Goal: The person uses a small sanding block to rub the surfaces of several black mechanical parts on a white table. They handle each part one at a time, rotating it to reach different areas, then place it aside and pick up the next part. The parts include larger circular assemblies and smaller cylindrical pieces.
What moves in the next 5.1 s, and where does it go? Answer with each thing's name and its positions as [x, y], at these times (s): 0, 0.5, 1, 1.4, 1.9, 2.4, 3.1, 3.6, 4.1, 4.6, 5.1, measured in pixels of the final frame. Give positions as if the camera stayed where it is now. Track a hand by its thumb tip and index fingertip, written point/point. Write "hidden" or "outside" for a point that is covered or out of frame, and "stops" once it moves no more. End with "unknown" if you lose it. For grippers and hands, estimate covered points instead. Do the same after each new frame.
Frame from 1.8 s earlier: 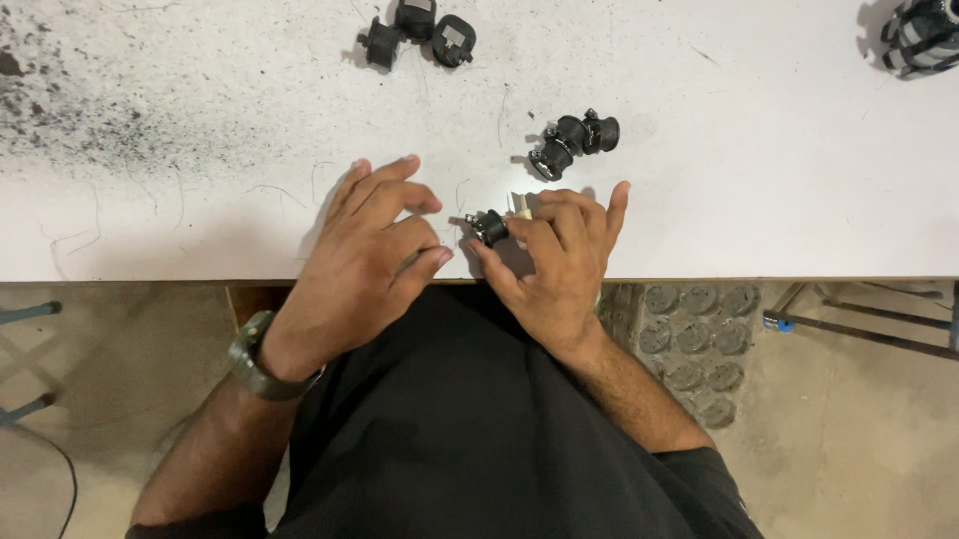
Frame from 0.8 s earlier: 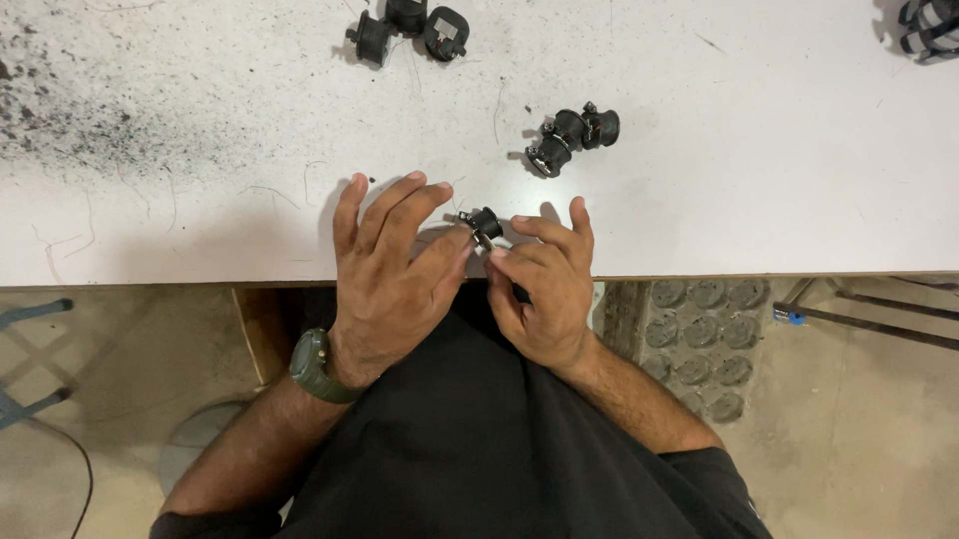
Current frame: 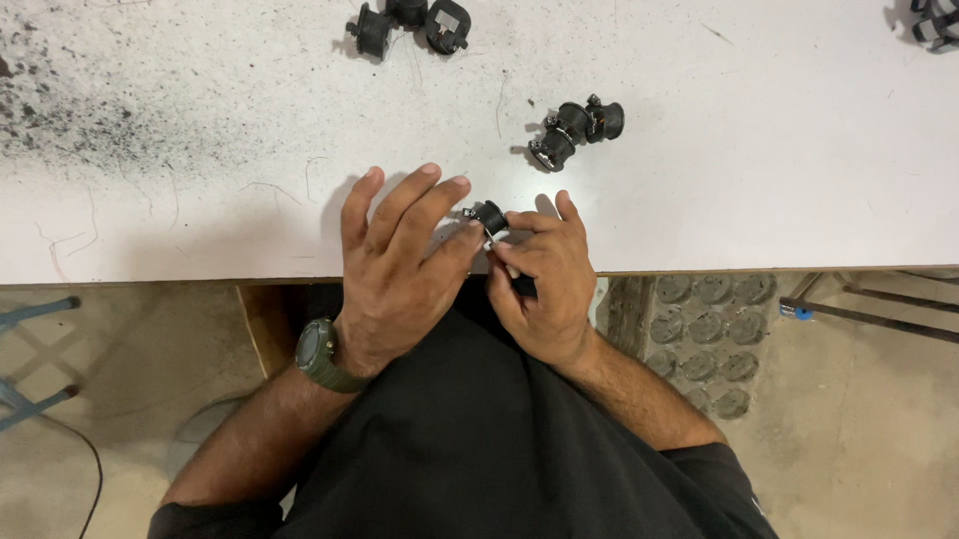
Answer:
small craft knife with cream handle: [496, 246] [496, 258] [495, 245] [524, 201] [506, 207] [515, 202] [502, 256] [506, 246] [570, 156] [515, 192] [525, 205]
small black cylindrical coil: [489, 217] [484, 219] [485, 220] [487, 220] [476, 230] [477, 227] [485, 226] [496, 222] [565, 138] stops
small black cylindrical coil: [447, 25] [447, 25] [447, 25] [447, 25] [447, 25] [447, 25] [447, 25] [447, 25] [463, 130] [477, 214] [477, 217]
left hand: [475, 239]/[472, 232] [467, 236]/[464, 232] [465, 240]/[465, 230] [459, 229]/[456, 203] [452, 245]/[463, 233] [447, 240]/[435, 241] [467, 241]/[454, 242] [477, 240]/[465, 237] [446, 65]/[474, 38] [463, 237]/[461, 178] [453, 241]/[451, 230]
right hand: [497, 255]/[502, 251] [494, 261]/[500, 264] [499, 249]/[497, 252] [484, 246]/[505, 206] [471, 252]/[488, 217] [482, 254]/[496, 221] [499, 262]/[503, 262] [509, 248]/[507, 247] [568, 188]/[561, 172] [479, 239]/[498, 202] [494, 243]/[503, 220]

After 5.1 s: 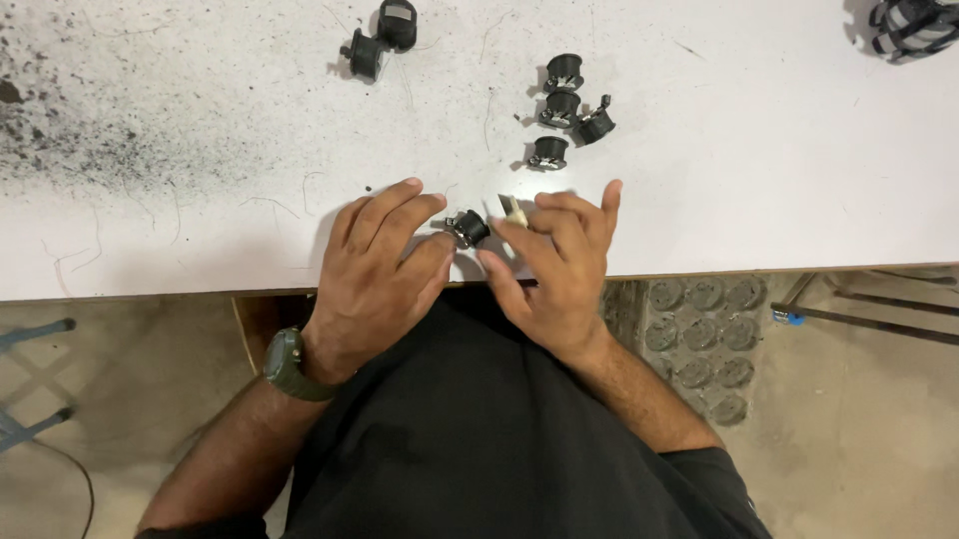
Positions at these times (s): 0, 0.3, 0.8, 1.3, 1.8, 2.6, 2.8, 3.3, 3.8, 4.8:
small craft knife with cream handle: [515, 216] [483, 255] [483, 254] [482, 271] [478, 254] [505, 206] [503, 205] [501, 206] [498, 210] [497, 274]
left hand: [447, 252]/[444, 241] [451, 253]/[448, 241] [459, 247]/[458, 248] [449, 244]/[447, 241] [446, 251]/[448, 243] [450, 242]/[450, 225] [454, 244]/[455, 223] [442, 250]/[440, 248] [437, 244]/[433, 234] [455, 246]/[445, 247]
right hand: [486, 253]/[494, 230] [485, 266]/[493, 256] [482, 263]/[486, 258] [480, 273]/[485, 273] [483, 259]/[480, 265] [468, 250]/[490, 219] [464, 248]/[487, 219] [463, 252]/[486, 225] [461, 259]/[484, 231] [484, 266]/[492, 264]

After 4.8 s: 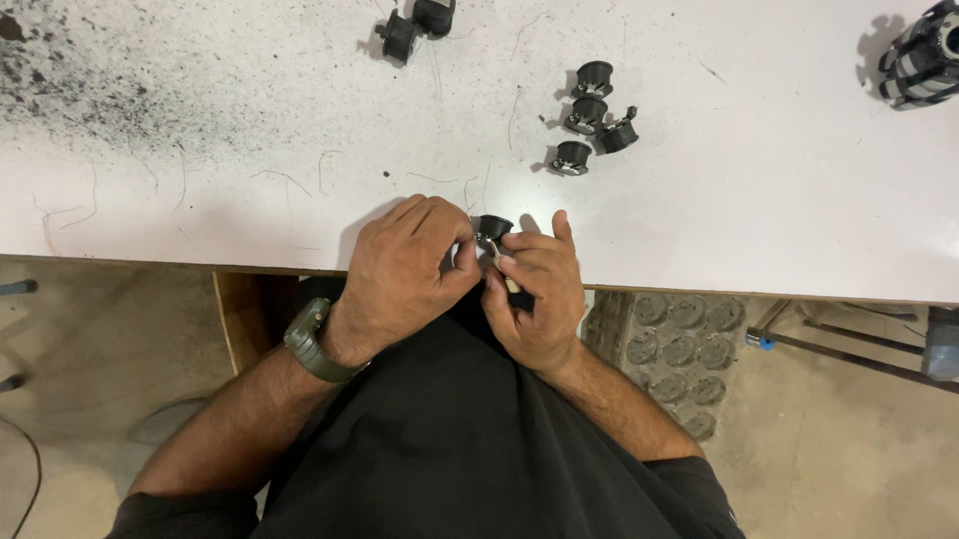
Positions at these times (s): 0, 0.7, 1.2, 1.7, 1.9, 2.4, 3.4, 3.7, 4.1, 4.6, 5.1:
small craft knife with cream handle: [505, 274] [558, 204] [512, 189] [517, 203] [518, 209] [542, 201] [548, 235] [498, 270] [498, 272] [497, 272] [487, 261]
small black cylindrical coil: [491, 231] [559, 162] [562, 155] stops
small black cylindrical coil: [397, 37] [397, 37] [483, 215] [483, 225] [485, 233] [486, 238] [485, 228] stops
left hand: [466, 243]/[457, 242] [424, 74]/[356, 7] [489, 180]/[461, 178] [463, 247]/[489, 198] [472, 252]/[491, 209] [478, 258]/[500, 209] [470, 298]/[451, 259] [463, 246]/[456, 231] [461, 249]/[462, 240] stops
right hand: [491, 266]/[503, 264] [545, 198]/[548, 187] [469, 237]/[496, 196] [480, 250]/[501, 216] [499, 244]/[506, 225] [498, 268]/[523, 219] [512, 251]/[528, 235] [492, 271]/[504, 265] [488, 266]/[496, 262] [486, 264]/[494, 262] [485, 266]/[494, 269]

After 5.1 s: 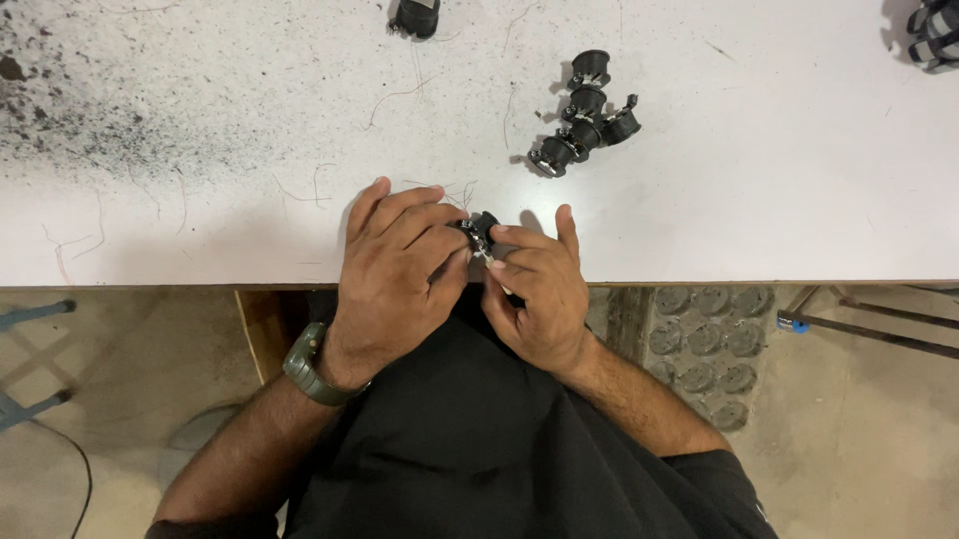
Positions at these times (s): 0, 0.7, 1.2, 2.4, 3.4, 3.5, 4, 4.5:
small craft knife with cream handle: [491, 262] [515, 206] [509, 214] [504, 282] [523, 190] [520, 192] [512, 201] [520, 278]
small black cylindrical coil: [481, 231] [487, 228] [477, 240] [483, 241] [555, 152] stops
small black cylindrical coil: [415, 16] [415, 16] [415, 16] [415, 16] [455, 199] [462, 211] [482, 238] [488, 238]
left hand: [462, 249]/[461, 246] [459, 244]/[453, 198] [444, 252]/[444, 244] [457, 260]/[446, 259] [488, 189]/[457, 186] [494, 201]/[462, 192] [469, 268]/[488, 207] [469, 252]/[482, 217]
right hand: [491, 267]/[499, 271] [483, 254]/[505, 214] [468, 259]/[488, 227] [491, 275]/[494, 268] [483, 245]/[511, 199] [478, 247]/[500, 206] [481, 261]/[495, 214] [507, 299]/[515, 283]

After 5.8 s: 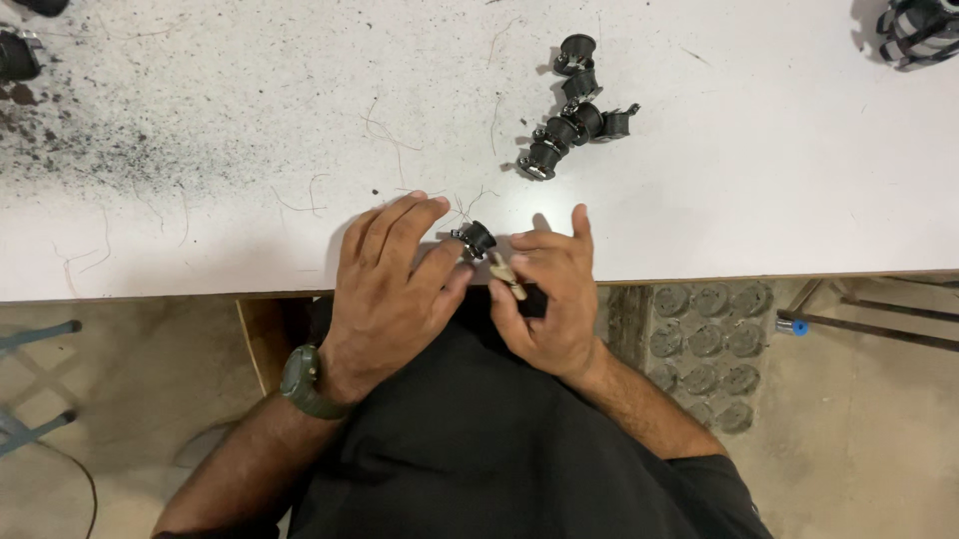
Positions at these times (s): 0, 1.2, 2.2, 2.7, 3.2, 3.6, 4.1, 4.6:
small craft knife with cream handle: [508, 277] [480, 277] [504, 219] [505, 215] [503, 220] [486, 238] stops
small black cylindrical coil: [475, 240] [473, 238] [470, 239] [473, 236] [469, 241] [456, 256] stops
left hand: [466, 270]/[457, 247] [455, 259]/[454, 255] [443, 249]/[441, 237] [442, 272]/[443, 259] [442, 242]/[439, 236] [430, 236]/[429, 235] [435, 258]/[434, 252] [431, 256]/[431, 258]
right hand: [497, 274]/[511, 261] [482, 280]/[485, 278] [471, 261]/[485, 226] [472, 259]/[489, 226] [469, 262]/[486, 232] [458, 280]/[468, 247] [459, 276]/[472, 244] [450, 278]/[472, 246]

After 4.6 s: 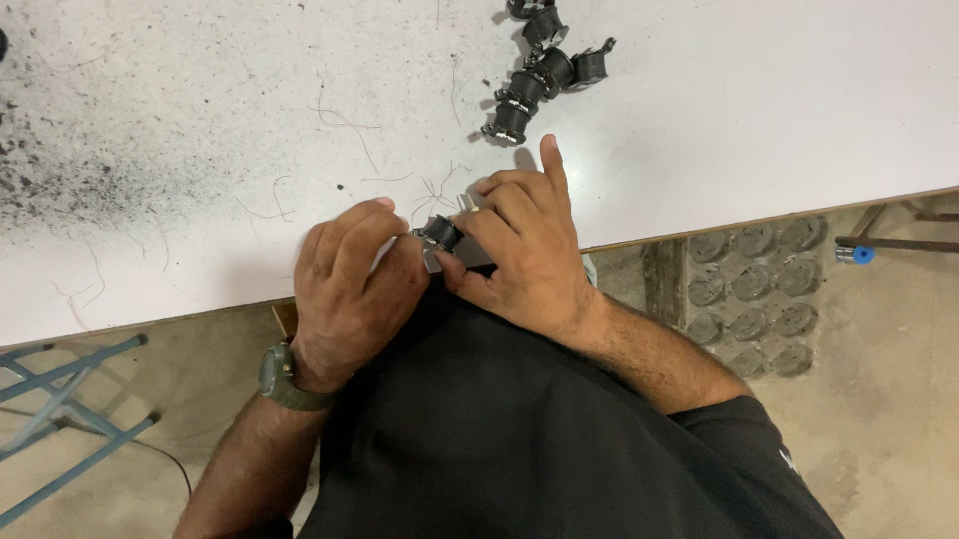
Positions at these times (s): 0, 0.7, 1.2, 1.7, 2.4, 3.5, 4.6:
small craft knife with cream handle: [470, 204] [478, 193] [482, 188] [492, 264] [497, 263] [505, 249] [514, 244]
small black cylindrical coil: [441, 232] [450, 226] [456, 224] [472, 216] [475, 214] [471, 208] [480, 198]
left hand: [414, 239]/[412, 241] [415, 238]/[407, 231] [430, 227]/[428, 232] [452, 232]/[440, 227] [455, 232]/[447, 228] [453, 228]/[447, 227] [458, 227]/[463, 200]
right hand: [442, 258]/[457, 222] [459, 252]/[466, 215] [465, 247]/[466, 210] [485, 267]/[492, 253] [483, 259]/[487, 254] [492, 251]/[487, 235] [497, 241]/[495, 231]

